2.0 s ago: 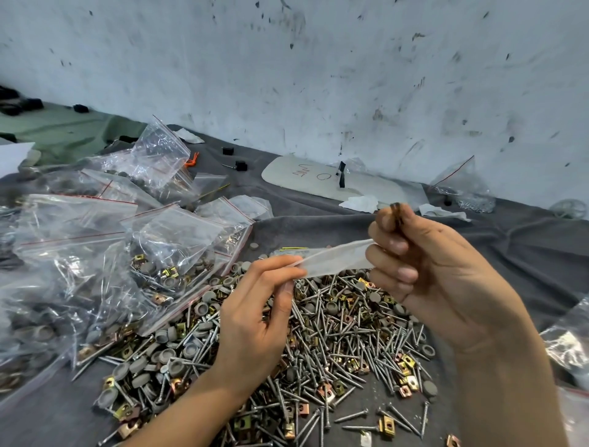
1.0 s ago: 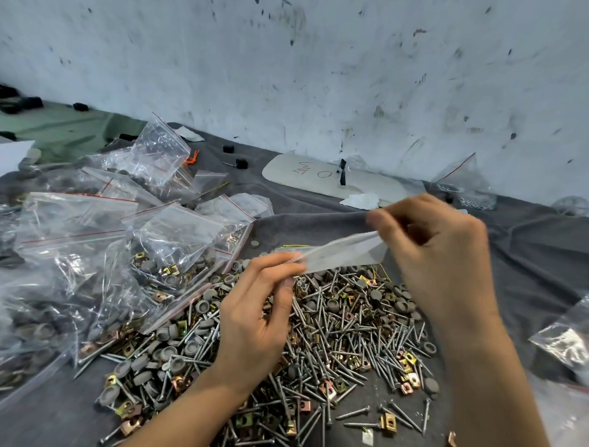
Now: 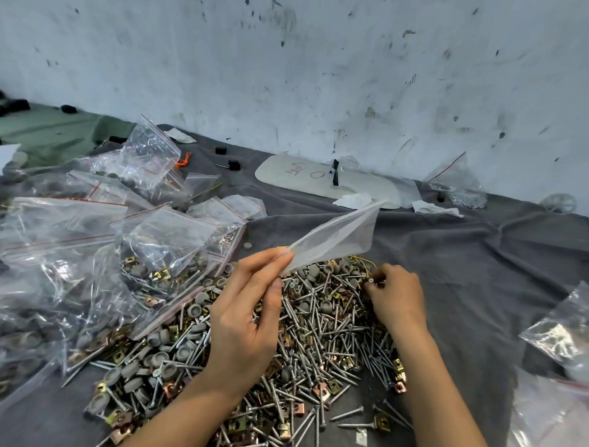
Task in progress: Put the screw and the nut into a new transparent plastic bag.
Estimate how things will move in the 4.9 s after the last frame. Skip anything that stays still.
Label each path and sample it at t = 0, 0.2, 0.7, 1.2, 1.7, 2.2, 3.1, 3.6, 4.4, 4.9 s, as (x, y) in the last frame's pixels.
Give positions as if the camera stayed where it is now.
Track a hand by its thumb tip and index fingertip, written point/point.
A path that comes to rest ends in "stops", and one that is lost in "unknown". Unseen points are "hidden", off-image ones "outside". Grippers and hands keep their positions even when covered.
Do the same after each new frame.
transparent zip bag: (337, 237) (338, 237) (338, 237) (334, 239) (329, 242) (317, 258) (318, 276) (320, 274) (317, 279) (321, 280)
left hand: (276, 274)/(282, 250) (275, 275)/(282, 249) (276, 276)/(285, 250) (278, 276)/(287, 250) (277, 274)/(290, 254) (310, 266)/(307, 207) (303, 298)/(305, 307) (319, 303)/(316, 307) (322, 319)/(319, 313) (315, 314)/(311, 316)
right hand: (369, 279)/(371, 277) (373, 272)/(374, 268) (371, 252)/(368, 237) (353, 244)/(349, 229) (326, 243)/(323, 226) (320, 262)/(321, 262) (310, 301)/(310, 301) (321, 313)/(325, 313) (323, 324)/(331, 324) (338, 324)/(345, 315)

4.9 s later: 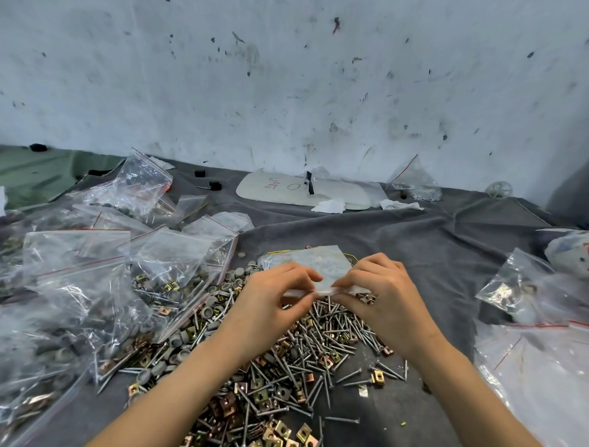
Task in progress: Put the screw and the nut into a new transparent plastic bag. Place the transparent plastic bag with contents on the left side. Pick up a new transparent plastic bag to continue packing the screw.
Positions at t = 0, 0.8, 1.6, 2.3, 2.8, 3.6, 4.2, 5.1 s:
transparent zip bag: (315, 267) (315, 270) (313, 280) (308, 277) (233, 186) (118, 218) stops
transparent zip bag with red seal: (522, 288) (522, 288) (522, 288) (522, 288) (522, 288) (538, 292) (333, 262) (305, 339)
left hand: (313, 295)/(311, 296) (317, 297)/(306, 297) (307, 305)/(272, 304) (319, 313)/(304, 316) (184, 143)/(176, 153) (287, 277)/(288, 244) (279, 271)/(266, 241) (302, 318)/(289, 307)
right hand: (332, 301)/(337, 292) (333, 302)/(345, 298) (344, 302)/(372, 320) (332, 316)/(352, 329) (403, 327)/(408, 325) (470, 289)/(492, 281) (360, 261)/(363, 240) (308, 288)/(297, 275)

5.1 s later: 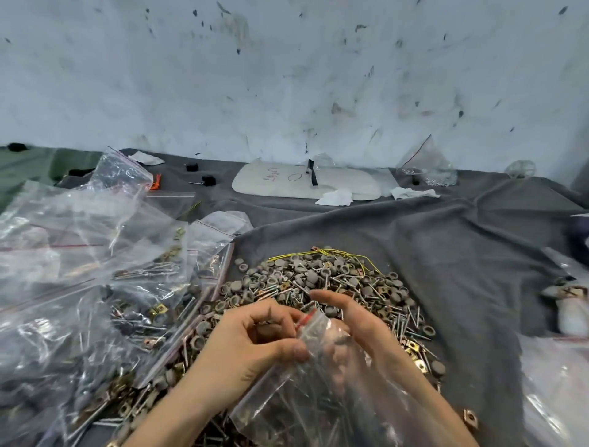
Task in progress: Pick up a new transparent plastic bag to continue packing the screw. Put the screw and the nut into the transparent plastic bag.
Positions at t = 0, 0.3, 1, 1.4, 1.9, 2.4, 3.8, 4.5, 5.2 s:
transparent zip bag with red seal: (318, 387) (342, 373) (336, 378) (194, 230) (257, 265) (294, 277) (324, 295) (313, 288) (327, 294)
left hand: (313, 359)/(295, 342) (300, 335)/(298, 305) (276, 319)/(283, 351) (188, 262)/(192, 260) (250, 287)/(250, 300) (290, 334)/(285, 324) (292, 335)/(301, 320) (282, 322)/(290, 307) (290, 325)/(300, 311)
right hand: (318, 318)/(303, 294) (339, 325)/(337, 289) (354, 306)/(341, 288) (344, 315)/(343, 311) (331, 331)/(331, 320) (345, 316)/(347, 313) (353, 308)/(352, 306) (340, 322)/(345, 311) (338, 321)/(337, 312)

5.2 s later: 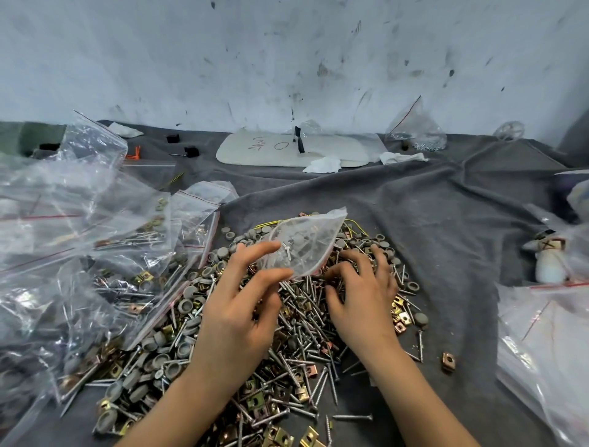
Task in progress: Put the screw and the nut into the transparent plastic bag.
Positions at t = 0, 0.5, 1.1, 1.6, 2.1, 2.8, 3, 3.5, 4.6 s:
transparent zip bag with red seal: (306, 242) (307, 247) (301, 242) (300, 240) (307, 245) (311, 247) (311, 248) (308, 247) (293, 240)
left hand: (274, 282)/(284, 269) (283, 284)/(289, 273) (278, 282)/(286, 269) (277, 280)/(286, 267) (281, 283)/(290, 273) (290, 291)/(297, 278) (284, 286)/(293, 277) (284, 285)/(292, 275) (268, 277)/(277, 262)
right hand: (325, 281)/(324, 272) (348, 255)/(348, 247) (373, 251)/(365, 229) (348, 277)/(346, 271) (343, 269)/(343, 256) (321, 262)/(322, 260) (367, 259)/(352, 245) (349, 276)/(347, 270) (327, 289)/(327, 283)

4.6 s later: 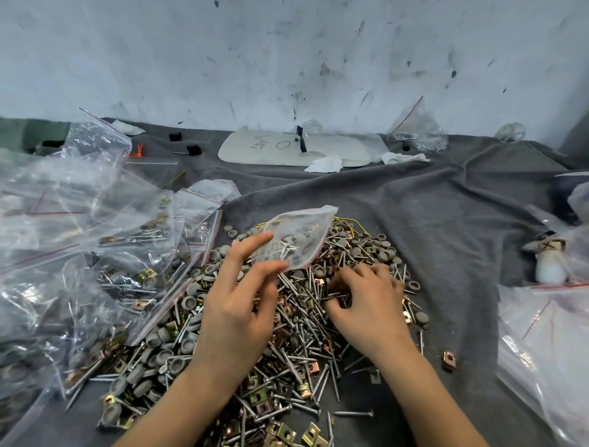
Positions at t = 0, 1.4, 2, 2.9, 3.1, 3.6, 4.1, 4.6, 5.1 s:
transparent zip bag with red seal: (296, 238) (293, 236) (312, 247) (306, 245) (309, 246) (316, 250) stops
left hand: (272, 274)/(281, 259) (274, 274)/(280, 260) (295, 292)/(299, 279) (285, 279)/(291, 270) (286, 280)/(292, 272) (294, 286)/(297, 278) stops
right hand: (329, 287)/(329, 281) (333, 278)/(341, 273) (319, 261)/(319, 254) (349, 275)/(353, 269) (350, 276)/(352, 271) (367, 258)/(360, 257) (369, 256)/(375, 231) (337, 282)/(337, 271) (341, 279)/(342, 272)

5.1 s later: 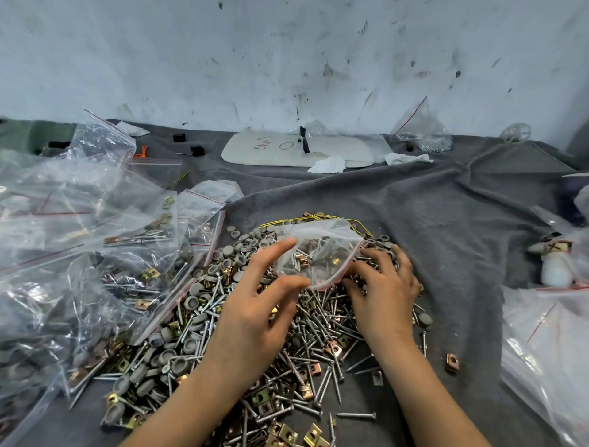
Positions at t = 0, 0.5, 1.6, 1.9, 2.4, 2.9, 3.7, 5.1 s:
left hand: (298, 287)/(302, 280) (299, 287)/(303, 281) (288, 280)/(294, 274) (290, 281)/(296, 276) (292, 283)/(297, 277) (299, 291)/(307, 280) (286, 280)/(294, 272) (292, 284)/(299, 276)
right hand: (344, 280)/(344, 273) (386, 248)/(381, 240) (319, 284)/(319, 271) (324, 282)/(329, 270) (344, 259)/(349, 253) (330, 263)/(330, 259) (329, 282)/(330, 271) (333, 282)/(334, 271)

